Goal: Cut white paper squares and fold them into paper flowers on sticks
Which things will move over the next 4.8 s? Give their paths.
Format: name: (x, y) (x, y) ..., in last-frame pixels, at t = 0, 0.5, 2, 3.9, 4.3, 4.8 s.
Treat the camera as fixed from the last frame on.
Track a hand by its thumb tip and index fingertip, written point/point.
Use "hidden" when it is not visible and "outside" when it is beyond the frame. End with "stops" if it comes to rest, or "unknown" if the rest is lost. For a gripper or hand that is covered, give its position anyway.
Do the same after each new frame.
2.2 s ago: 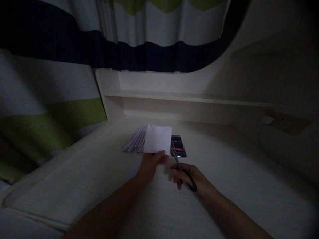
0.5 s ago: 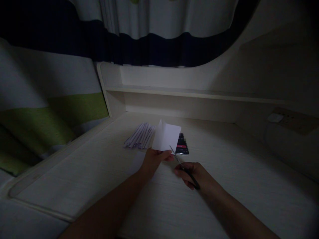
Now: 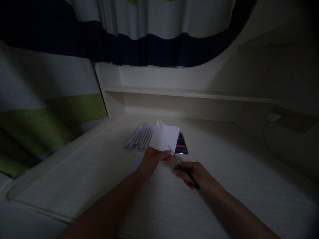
white paper square: (164, 138) (165, 139) (164, 144) (160, 147) (174, 157) (175, 158)
black-handled scissors: (182, 168) (183, 168) (183, 166) (172, 176) stops
left hand: (172, 152)/(171, 152) (172, 153)/(172, 154) (157, 138)/(158, 134) (160, 146)/(160, 145) (174, 155)/(174, 154) (176, 159)/(176, 152)
right hand: (173, 171)/(176, 174) (173, 171)/(176, 174) (181, 169)/(180, 173) (180, 160)/(177, 164) (185, 153)/(184, 155) (187, 162)/(181, 155)

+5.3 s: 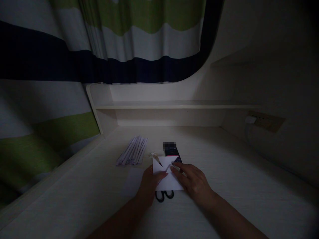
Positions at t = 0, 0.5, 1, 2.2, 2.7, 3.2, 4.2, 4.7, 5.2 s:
white paper square: (167, 173) (168, 173) (168, 173) (171, 176) (171, 176) (170, 177) (172, 189) (171, 188) (171, 186)
left hand: (168, 174)/(168, 165) (169, 176)/(168, 166) (169, 173)/(167, 164) (170, 176)/(165, 165) (170, 175)/(165, 165) (169, 178)/(165, 167) (172, 188)/(175, 178) stops
right hand: (179, 176)/(171, 169) (179, 176)/(170, 169) (178, 177)/(170, 170) (173, 175)/(176, 175) (173, 174)/(179, 176) (182, 161)/(180, 156) (179, 182)/(172, 181) (178, 185)/(171, 183) (178, 185)/(171, 186)

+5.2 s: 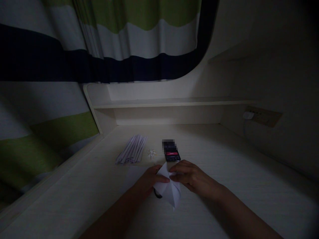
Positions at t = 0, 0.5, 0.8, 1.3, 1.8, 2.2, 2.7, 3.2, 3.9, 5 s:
white paper square: (169, 182) (169, 180) (165, 170) (170, 174) (171, 181) (171, 180) (170, 169) (168, 168) (175, 186) (171, 184)
left hand: (169, 182)/(171, 173) (169, 178)/(169, 171) (164, 168)/(161, 161) (168, 173)/(164, 164) (170, 181)/(167, 170) (170, 180)/(165, 167) (171, 172)/(172, 166) (168, 170)/(170, 169) (174, 189)/(175, 185) (170, 185)/(173, 183)
right hand: (176, 181)/(169, 182) (178, 177)/(168, 180) (181, 159)/(179, 153) (172, 170)/(176, 159) (175, 178)/(172, 175) (175, 180)/(174, 179) (172, 169)/(172, 168) (171, 169)/(172, 169) (174, 172)/(173, 171) (177, 177)/(169, 179)

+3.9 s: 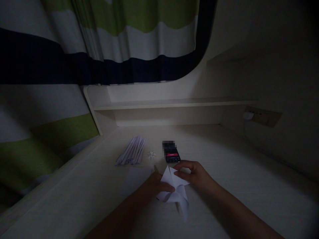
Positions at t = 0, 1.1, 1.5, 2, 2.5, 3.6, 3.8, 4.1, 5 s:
white paper square: (175, 188) (171, 186) (171, 185) (170, 184) (171, 184) (172, 185) (171, 174) (171, 167) (171, 169)
left hand: (174, 191)/(176, 186) (171, 186)/(173, 184) (170, 186)/(172, 182) (171, 183)/(173, 180) (172, 183)/(175, 179) (171, 186)/(170, 184) (167, 169)/(168, 168) (171, 172)/(174, 167) (169, 173)/(171, 172)
right hand: (174, 173)/(174, 172) (177, 178)/(169, 180) (178, 180)/(170, 181) (177, 182)/(168, 182) (179, 180)/(168, 182) (176, 186)/(175, 187) (175, 175)/(175, 176) (174, 168)/(175, 169) (177, 164)/(180, 160)

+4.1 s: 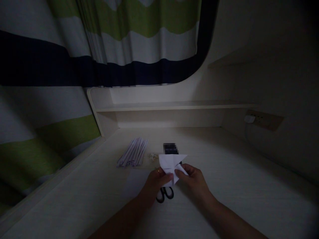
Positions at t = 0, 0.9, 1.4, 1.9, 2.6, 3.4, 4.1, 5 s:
white paper square: (172, 169) (172, 172) (176, 184) (173, 187) (172, 186) (169, 176) (171, 175) (154, 160)
left hand: (173, 175)/(175, 169) (170, 176)/(172, 175) (174, 187)/(175, 187) (172, 189)/(174, 187) (171, 187)/(174, 184) (168, 176)/(169, 176) (172, 176)/(173, 175) (154, 162)/(155, 162)
right hand: (175, 171)/(176, 172) (179, 167)/(181, 163) (179, 169)/(176, 167) (180, 182)/(172, 183) (179, 185)/(171, 189) (183, 171)/(176, 165) (173, 173)/(173, 175) (167, 184)/(162, 180)

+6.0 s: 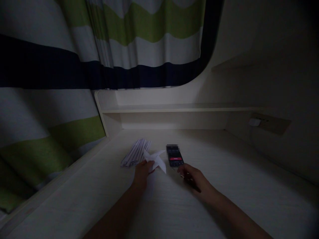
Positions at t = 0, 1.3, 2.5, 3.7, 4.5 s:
white paper square: (155, 161) (170, 174) (171, 173) (172, 174) (172, 176)
black-handled scissors: (186, 178) (188, 183) (190, 179) (192, 190) (189, 191)
left hand: (155, 162)/(155, 162) (169, 174)/(170, 174) (169, 175)/(168, 180) (171, 177)/(171, 182) (171, 178)/(168, 183)
right hand: (184, 180)/(180, 177) (176, 178)/(176, 182) (175, 174)/(176, 183) (176, 180)/(175, 181) (177, 182)/(176, 185)

